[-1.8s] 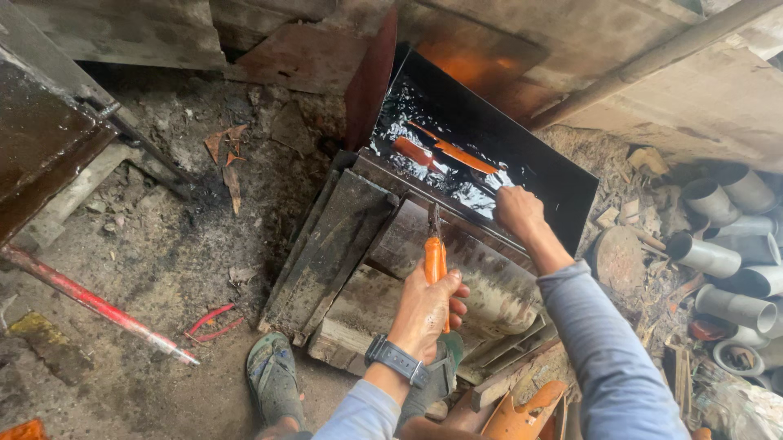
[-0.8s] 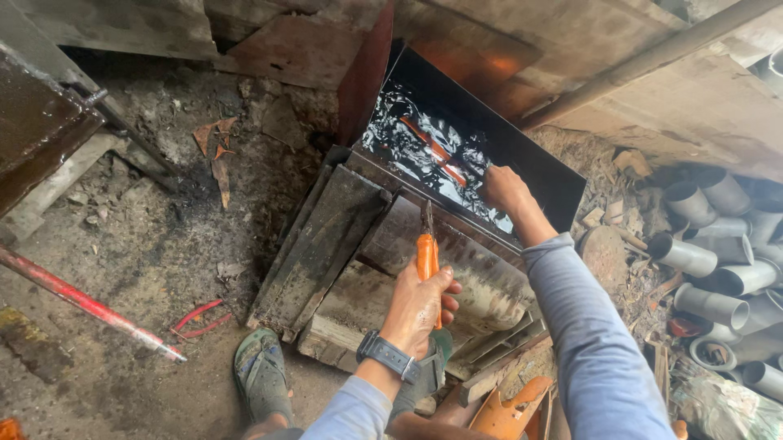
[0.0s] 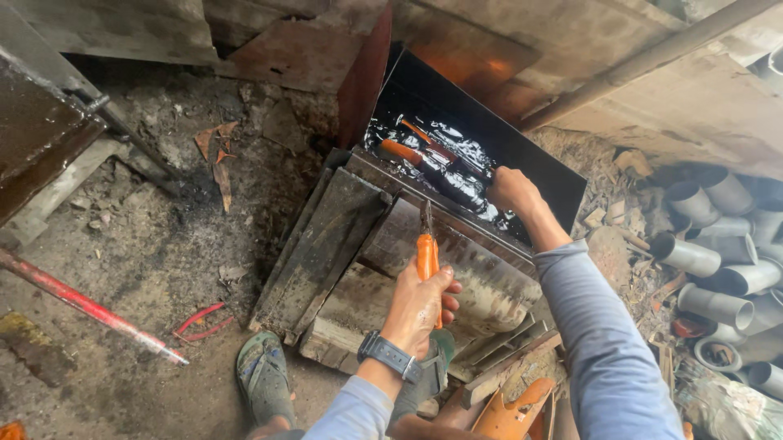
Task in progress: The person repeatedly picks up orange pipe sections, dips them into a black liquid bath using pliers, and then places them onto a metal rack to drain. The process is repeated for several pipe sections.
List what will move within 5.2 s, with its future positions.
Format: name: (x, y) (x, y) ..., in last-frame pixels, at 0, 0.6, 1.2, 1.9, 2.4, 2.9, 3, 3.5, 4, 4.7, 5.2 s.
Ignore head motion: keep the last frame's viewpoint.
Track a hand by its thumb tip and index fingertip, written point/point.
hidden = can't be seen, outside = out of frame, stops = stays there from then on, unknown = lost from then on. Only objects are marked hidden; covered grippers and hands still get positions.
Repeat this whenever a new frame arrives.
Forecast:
orange split pipe section: (428, 155) (405, 144) (409, 129) hidden hidden (395, 141) (393, 139) (397, 142) (416, 148) (436, 171) (438, 178)
right hand: (497, 190)/(499, 187) (486, 186)/(490, 187) (483, 186)/(487, 189) (476, 182)/(476, 182) (475, 183)/(474, 184) (480, 186)/(474, 185) (480, 188)/(476, 186) (478, 185)/(473, 185) (504, 179)/(510, 175) (490, 182)/(489, 181) (483, 184)/(481, 185)

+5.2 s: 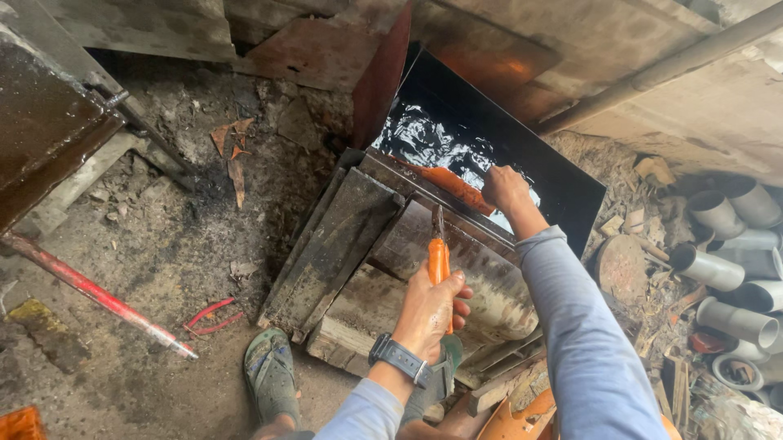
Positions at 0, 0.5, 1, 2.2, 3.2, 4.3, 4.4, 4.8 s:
black metal tongs: hidden hidden hidden hidden hidden hidden (518, 198) (509, 211)
orange split pipe section: (449, 181) (448, 179) (440, 159) (428, 149) (444, 177) (459, 175) stops
right hand: (494, 189)/(492, 189) (511, 190)/(514, 190) (510, 215)/(511, 216) (509, 199)/(511, 197) (506, 186)/(507, 186) (522, 208)/(526, 207) (520, 206)/(518, 210) (510, 215)/(497, 221)

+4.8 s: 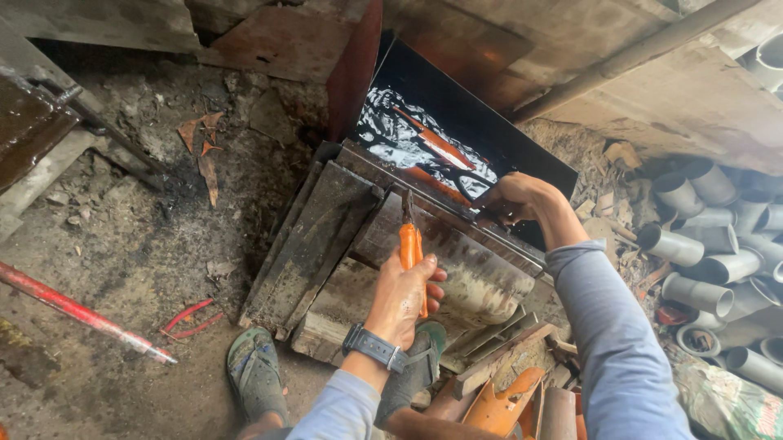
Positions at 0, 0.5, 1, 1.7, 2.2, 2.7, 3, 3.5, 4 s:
orange-handled pliers: (410, 243) (406, 241) (407, 237) (409, 238) (403, 236) (392, 224) (393, 225) (401, 235) (407, 186)
black metal tongs: (487, 196) (469, 178) (470, 173) (507, 197) (480, 169) (454, 159) (487, 162) (529, 202) (536, 211)
orange split pipe section: (436, 160) (435, 160) (441, 137) (468, 137) (450, 142) (436, 158) (449, 125) (477, 124) (481, 160)
left hand: (430, 259)/(428, 251) (429, 256)/(426, 251) (427, 251)/(426, 248) (426, 249)/(419, 239) (421, 250)/(414, 238) (410, 238)/(406, 227) (410, 242)/(406, 229) (419, 253)/(412, 233) (421, 202)/(414, 192)
right hand: (488, 199)/(476, 206) (484, 182)/(471, 189) (480, 186)/(472, 183) (506, 227)/(497, 223) (476, 185)/(472, 189) (452, 170)/(455, 174) (487, 180)/(479, 178) (521, 238)/(514, 232) (525, 258)/(519, 255)

